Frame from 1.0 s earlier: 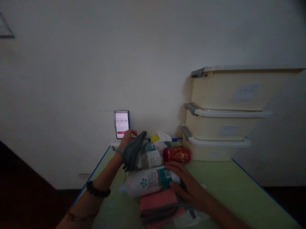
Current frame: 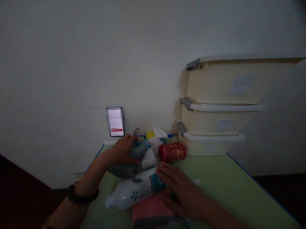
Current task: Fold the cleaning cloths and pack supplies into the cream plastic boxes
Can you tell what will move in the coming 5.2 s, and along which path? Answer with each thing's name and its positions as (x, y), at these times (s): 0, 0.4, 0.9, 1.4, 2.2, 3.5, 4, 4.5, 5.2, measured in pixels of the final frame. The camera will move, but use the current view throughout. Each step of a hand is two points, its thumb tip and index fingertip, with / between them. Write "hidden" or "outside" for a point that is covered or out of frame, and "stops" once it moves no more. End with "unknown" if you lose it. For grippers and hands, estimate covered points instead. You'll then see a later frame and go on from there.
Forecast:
green cleaning cloth: (128, 163) (128, 151) (125, 150) (132, 141) (132, 141) (130, 143) (121, 138) (121, 147) (119, 165)
large white bottle with teal label: (140, 189) (138, 188) (136, 187) (121, 183) (119, 193) stops
small clear pump bottle: (148, 160) (148, 160) (136, 163) (144, 156) (141, 161) (128, 166) stops
red can: (172, 152) (172, 152) (172, 152) (172, 152) (161, 154) (159, 159) stops
left hand: (139, 163)/(139, 144) (138, 158)/(138, 154) (140, 151)/(147, 141) (145, 161)/(150, 150) (150, 167)/(150, 149) (140, 151)/(139, 143) (120, 131)/(121, 135) (121, 133)/(121, 133) (130, 137)/(130, 144)
right hand: (166, 198)/(156, 174) (165, 194)/(156, 172) (163, 185)/(161, 162) (134, 196)/(142, 166) (162, 163)/(162, 149) (169, 203)/(157, 178) (172, 203)/(158, 179) stops

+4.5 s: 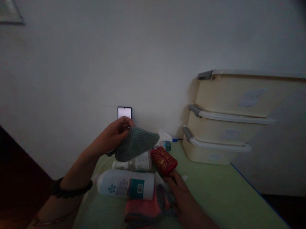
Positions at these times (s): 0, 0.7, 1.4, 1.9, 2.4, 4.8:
green cleaning cloth: (134, 143) (127, 161) (129, 164) (130, 150) (113, 172) (113, 172)
red can: (164, 161) (164, 161) (164, 161) (163, 169) (172, 175) (172, 175)
cream plastic box: (241, 96) (241, 96) (241, 96) (241, 96) (241, 96) (168, 137)
white box lid with grey handle: (250, 74) (250, 74) (250, 74) (250, 74) (250, 74) (169, 105)
left hand: (134, 131)/(133, 131) (139, 136)/(137, 142) (145, 139)/(144, 132) (156, 168)/(156, 158) (165, 151)/(165, 139) unknown
right hand: (175, 206)/(161, 181) (176, 206)/(161, 180) (171, 178)/(174, 159) (171, 184)/(169, 171) (198, 160)/(197, 148) (211, 113)/(199, 113)

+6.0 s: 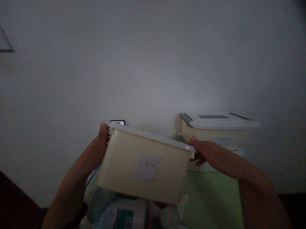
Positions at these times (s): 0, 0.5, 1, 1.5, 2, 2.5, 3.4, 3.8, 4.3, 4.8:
cream plastic box: (146, 165) (146, 167) (150, 178) (164, 206) (206, 228) (152, 183) (153, 185) stops
white box lid with grey handle: (151, 135) (149, 137) (151, 145) (163, 159) (199, 171) (148, 151) (154, 154) stops
left hand: (106, 122)/(124, 128) (108, 124)/(119, 124) unknown
right hand: (189, 139)/(185, 158) (185, 136)/(182, 132) (184, 138)/(179, 137) (203, 155)/(194, 150) (248, 168)/(228, 157) (185, 142)/(180, 134) (177, 146)/(176, 139) (170, 148)/(169, 141) stops

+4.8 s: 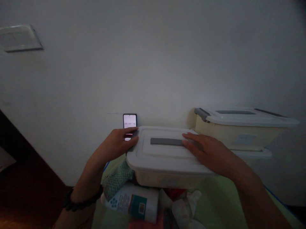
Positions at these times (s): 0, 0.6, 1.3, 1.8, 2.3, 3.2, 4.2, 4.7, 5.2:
cream plastic box: (168, 177) (168, 177) (159, 174) (146, 172) (147, 173) (146, 172) (154, 177) (155, 183) (160, 178)
white box lid with grey handle: (170, 147) (171, 147) (162, 142) (148, 143) (149, 144) (148, 142) (155, 147) (156, 151) (161, 162)
left hand: (139, 137)/(139, 129) (135, 136)/(140, 129) (129, 126)/(132, 124) (135, 138)/(136, 129) (148, 162)/(149, 136) (147, 171)/(146, 136) (123, 119)/(132, 126) (133, 126)/(138, 126) (140, 129)/(144, 126)
right hand: (185, 143)/(182, 136) (185, 143)/(182, 137) (199, 134)/(192, 127) (179, 139)/(175, 132) (180, 140)/(178, 143) (186, 142)/(187, 153) (189, 151)/(177, 141) (169, 161)/(167, 139) (163, 161)/(169, 153)

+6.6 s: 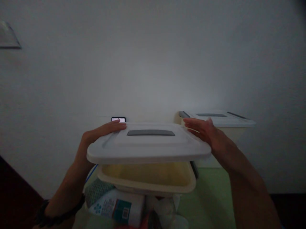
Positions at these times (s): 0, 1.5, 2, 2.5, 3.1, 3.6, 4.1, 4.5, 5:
cream plastic box: (146, 175) hidden hidden hidden (132, 157) (140, 144) (153, 153) (147, 150) (160, 156)
white box lid with grey handle: (150, 139) (240, 182) (224, 197) (226, 195) (230, 199) outside stops
right hand: (204, 121)/(184, 122) (257, 164)/(243, 151) (233, 181)/(231, 173) (215, 182)/(215, 171) (199, 192)/(196, 176) unknown

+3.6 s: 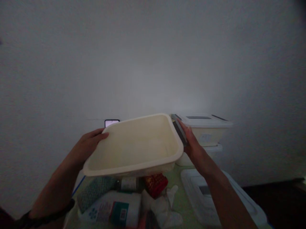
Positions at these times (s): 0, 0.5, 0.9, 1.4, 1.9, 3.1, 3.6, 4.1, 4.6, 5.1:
green cleaning cloth: (95, 192) (95, 192) (95, 192) (95, 192) (95, 192) (95, 192) (95, 192) (95, 192) (122, 164) (123, 179)
red can: (156, 184) (156, 184) (156, 184) (156, 184) (156, 184) (156, 184) (154, 179) (153, 170) (159, 167) (161, 168)
cream plastic box: (135, 146) (149, 154) (143, 151) (155, 156) (203, 178) (220, 179) stops
left hand: (112, 133)/(115, 132) (116, 133)/(123, 133) (111, 127)/(115, 123) (117, 134)/(122, 134) (164, 138)/(167, 141) (180, 160)/(179, 154) (133, 168)/(134, 166) (133, 170)/(134, 172) (136, 164)/(134, 170) (144, 161)/(141, 165)

